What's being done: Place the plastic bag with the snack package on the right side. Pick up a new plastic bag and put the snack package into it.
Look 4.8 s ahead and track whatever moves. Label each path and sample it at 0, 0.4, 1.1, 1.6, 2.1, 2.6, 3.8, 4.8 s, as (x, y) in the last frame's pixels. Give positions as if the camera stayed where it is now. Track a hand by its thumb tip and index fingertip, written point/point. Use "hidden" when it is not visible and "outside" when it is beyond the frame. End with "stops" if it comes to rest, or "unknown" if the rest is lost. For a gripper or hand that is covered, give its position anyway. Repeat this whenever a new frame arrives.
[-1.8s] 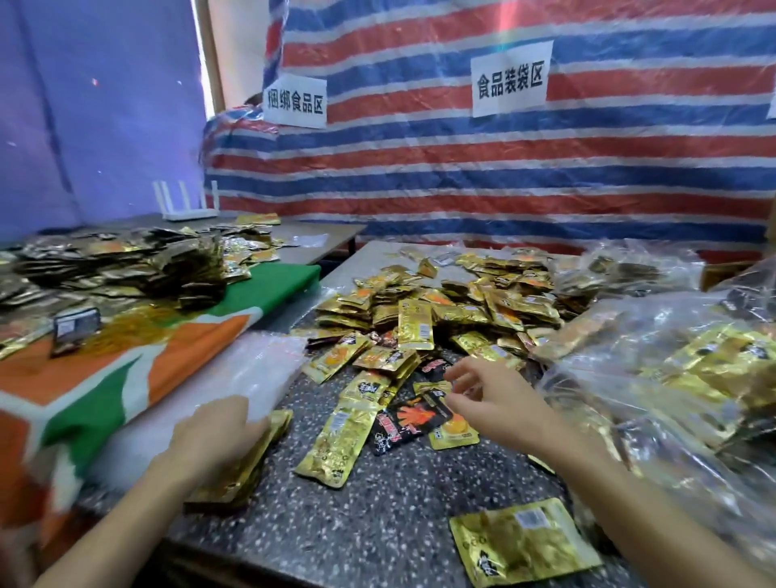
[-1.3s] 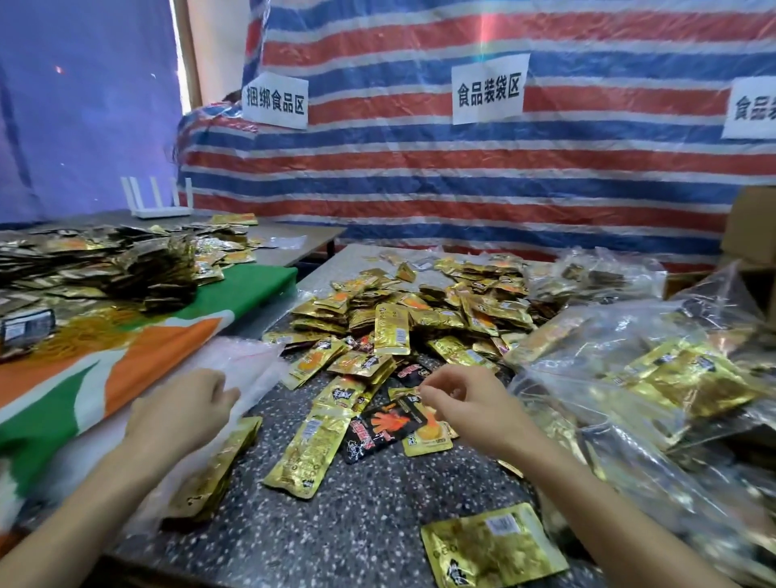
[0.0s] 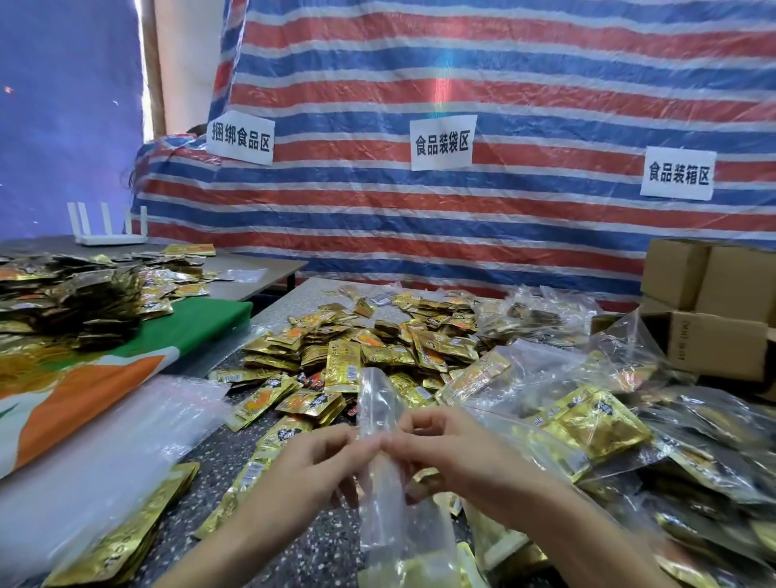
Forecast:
clear zip plastic bag: (398, 497) (408, 482) (379, 450) (370, 451) (363, 476) (387, 461) (389, 463) (394, 432)
gold snack package bundle: (313, 405) (313, 405) hidden hidden hidden (320, 402) (362, 417) (394, 473)
left hand: (386, 425)/(378, 471) (395, 466)/(379, 464) (325, 429)/(315, 442) (303, 423)/(349, 412) (315, 470)/(350, 416) (341, 408)/(327, 385) (336, 374)/(336, 393) (338, 349)/(333, 342)
right hand: (373, 441)/(395, 458) (372, 454)/(397, 461) (418, 417)/(428, 427) (404, 417)/(407, 427) (344, 414)/(364, 415) (402, 427)/(394, 424) (398, 426)/(388, 423) (419, 370)/(409, 372)

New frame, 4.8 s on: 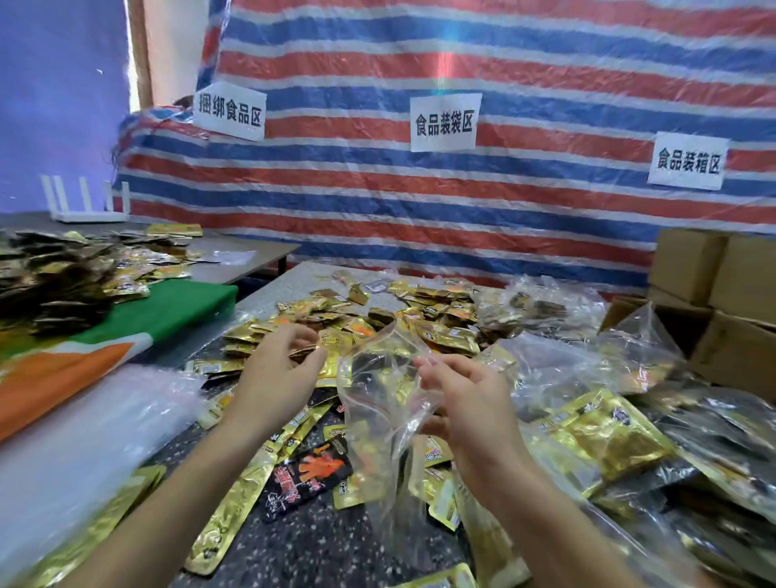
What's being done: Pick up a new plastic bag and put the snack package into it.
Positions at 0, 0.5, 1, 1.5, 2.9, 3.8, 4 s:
clear zip plastic bag: (388, 443) (374, 451) (378, 454) (377, 473) (409, 509) (409, 496) (423, 487)
gold snack package bundle: (388, 491) (382, 498) (387, 506) (396, 519) (419, 567) (409, 556) (441, 543)
gold snack package bundle: (333, 354) (335, 352) (329, 359) (302, 329) (395, 431) (411, 408) (418, 415)
left hand: (326, 342)/(321, 334) (348, 391)/(324, 349) (335, 358)/(330, 346) (265, 265)/(279, 287) (397, 391)/(401, 402) (407, 406)/(368, 375) (350, 388)/(350, 371)
right hand: (419, 369)/(407, 371) (402, 380)/(396, 384) (401, 395)/(396, 395) (400, 377)/(400, 389) (399, 371)/(400, 370) (438, 345)/(435, 349) (433, 354)/(435, 359)

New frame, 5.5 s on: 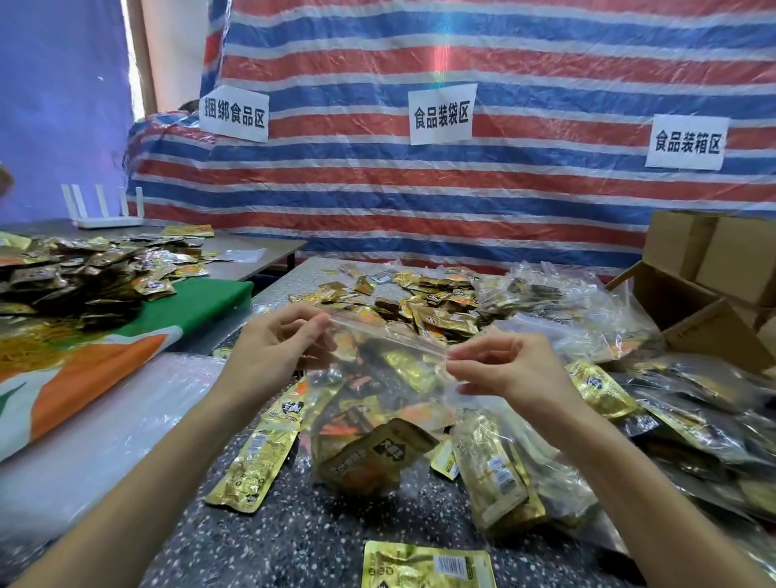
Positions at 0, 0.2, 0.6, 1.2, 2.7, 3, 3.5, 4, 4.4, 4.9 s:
clear zip plastic bag: (378, 400) (377, 401) (371, 408) (375, 419) (395, 419) (390, 422) (388, 429) stops
gold snack package bundle: (358, 467) (362, 470) (365, 475) (378, 481) (402, 496) (398, 497) (397, 501) (396, 507) stops
gold snack package bundle: (378, 453) (379, 453) (375, 453) (373, 450) (392, 458) (386, 461) (384, 463) (384, 468) (385, 467) (390, 470)
left hand: (325, 321)/(339, 330) (316, 323)/(324, 319) (302, 330)/(309, 336) (429, 344)/(421, 334) (394, 353)/(390, 357) (394, 351)/(385, 358) (409, 346)/(404, 348) (393, 354)/(385, 357) (391, 361)/(384, 363) (388, 361)/(384, 362)
right hand: (450, 369)/(449, 362) (453, 361)/(446, 345) (446, 358)/(449, 342) (422, 347)/(430, 320) (421, 352)/(423, 355) (413, 356)/(416, 360) (402, 356)/(405, 356) (395, 356)/(401, 360) (397, 357)/(401, 362) (407, 359)/(412, 362)

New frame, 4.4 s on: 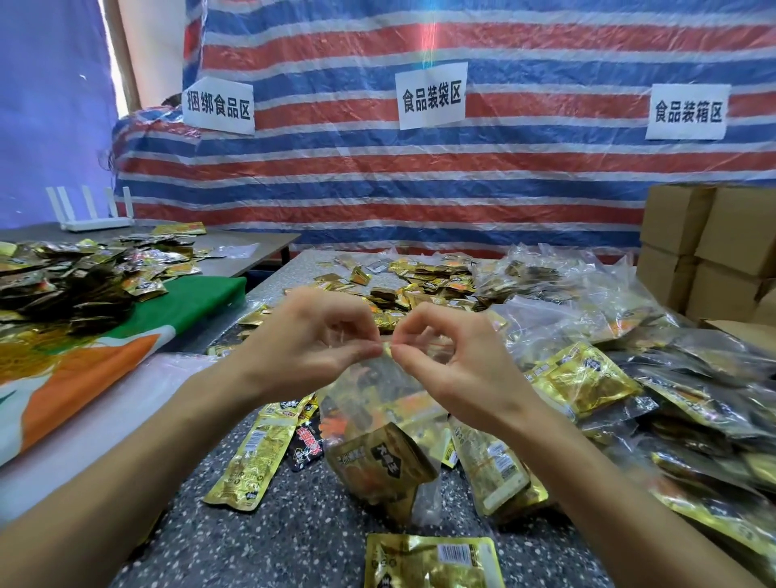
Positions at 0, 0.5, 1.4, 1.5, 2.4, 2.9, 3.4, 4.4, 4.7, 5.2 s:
clear zip plastic bag: (382, 424) (388, 424) (399, 423) (395, 422) (384, 432) (376, 429) (383, 421) (495, 318) (574, 305) (661, 276)
gold snack package bundle: (394, 500) (396, 503) (402, 496) (398, 497) (368, 487) (360, 501) (369, 493) (444, 414) (523, 401) (634, 340)
gold snack package bundle: (381, 462) (386, 464) (408, 471) (405, 469) (397, 473) (387, 478) (384, 470) (447, 386) (535, 373) (633, 324)
left hand: (383, 351)/(376, 354) (380, 352)/(375, 353) (360, 338)/(357, 340) (359, 337)/(354, 341) (365, 343)/(369, 359) (345, 330)/(350, 351) (319, 326)/(327, 350) (419, 188)/(434, 212) (497, 175)/(516, 195) (434, 302)/(441, 302)
right hand: (389, 347)/(394, 352) (399, 349)/(405, 351) (413, 341)/(411, 351) (397, 347)/(397, 346) (365, 338)/(365, 343) (388, 341)/(393, 349) (454, 350)/(458, 357) (578, 339)/(569, 361) (544, 387)/(540, 356) (648, 308)/(670, 307)

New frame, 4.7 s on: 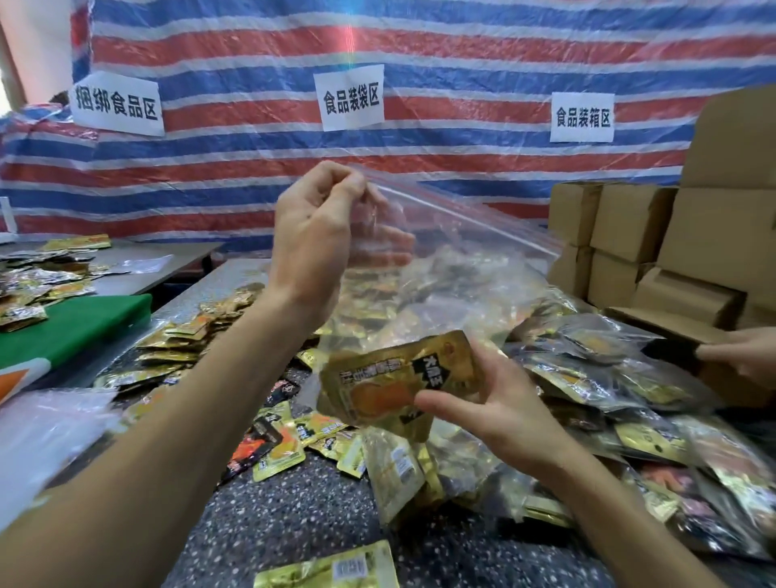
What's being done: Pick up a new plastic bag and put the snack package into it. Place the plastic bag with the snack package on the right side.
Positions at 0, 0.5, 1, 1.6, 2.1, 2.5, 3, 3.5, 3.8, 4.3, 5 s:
clear zip plastic bag: (418, 309) (537, 269) (522, 299) stops
gold snack package bundle: (394, 406) (520, 331) (520, 336) stops
gold snack package bundle: (400, 378) (518, 316) (518, 322) (517, 330) stops
clear zip plastic bag: hidden hidden outside outside (167, 451) (239, 466) (253, 496) (235, 470) (242, 441) (267, 415) (250, 408)
gold snack package bundle: (166, 434) (166, 434) (166, 434) (166, 434) (166, 434) (166, 434) (166, 434) (183, 430) (191, 429) (202, 426) (207, 381)
left hand: (355, 179)/(372, 199) (318, 311)/(326, 310) (163, 397)/(164, 396) (6, 457)/(11, 480) (160, 463)/(208, 462) (223, 481)/(237, 480) (297, 462)/(292, 465) (228, 411)/(243, 429) (240, 377)/(254, 388) (227, 414)/(193, 417) (217, 371)/(203, 357)
right hand: (410, 391)/(416, 358) (530, 300)/(550, 298) (440, 308)/(470, 272) (262, 420)/(254, 412) (233, 402)/(255, 449) (304, 471)/(297, 485) (256, 441)/(297, 464) (306, 429)/(268, 358) (339, 396)/(303, 413) (332, 391)/(297, 377) (303, 401)/(289, 363)

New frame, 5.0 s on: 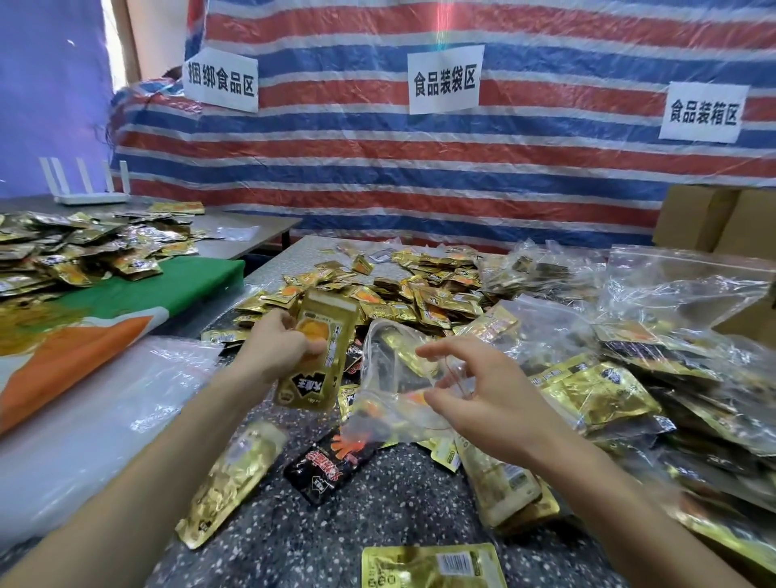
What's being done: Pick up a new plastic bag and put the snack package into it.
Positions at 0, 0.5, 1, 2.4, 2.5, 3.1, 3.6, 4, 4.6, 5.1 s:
clear zip plastic bag: (400, 388) (398, 389) (430, 403) (420, 378) (419, 372) (431, 374) (416, 384) (401, 393) (419, 388) (429, 395)
gold snack package bundle: (315, 352) (356, 258) (379, 327) (427, 416) (426, 410) (438, 411) (422, 421) (412, 422) (444, 430) (456, 444)
black snack package with orange print: hidden hidden hidden hidden hidden (341, 339) (344, 268) (377, 305) (393, 421) (401, 424)
left hand: (324, 343)/(311, 327) (364, 265)/(346, 240) (387, 333)/(372, 308) (348, 343)/(352, 335) (342, 346)/(350, 345) (341, 348)/(339, 342) (296, 215)/(316, 225) (365, 250)/(379, 264) (394, 337)/(410, 335) (349, 348)/(353, 345)
right hand: (425, 387)/(411, 346) (399, 390)/(419, 333) (411, 398)/(424, 332) (444, 359)/(450, 311) (445, 358)/(451, 309) (453, 371)/(453, 315) (440, 372)/(439, 318) (423, 367)/(421, 309) (443, 339)/(442, 317) (471, 363)/(487, 358)

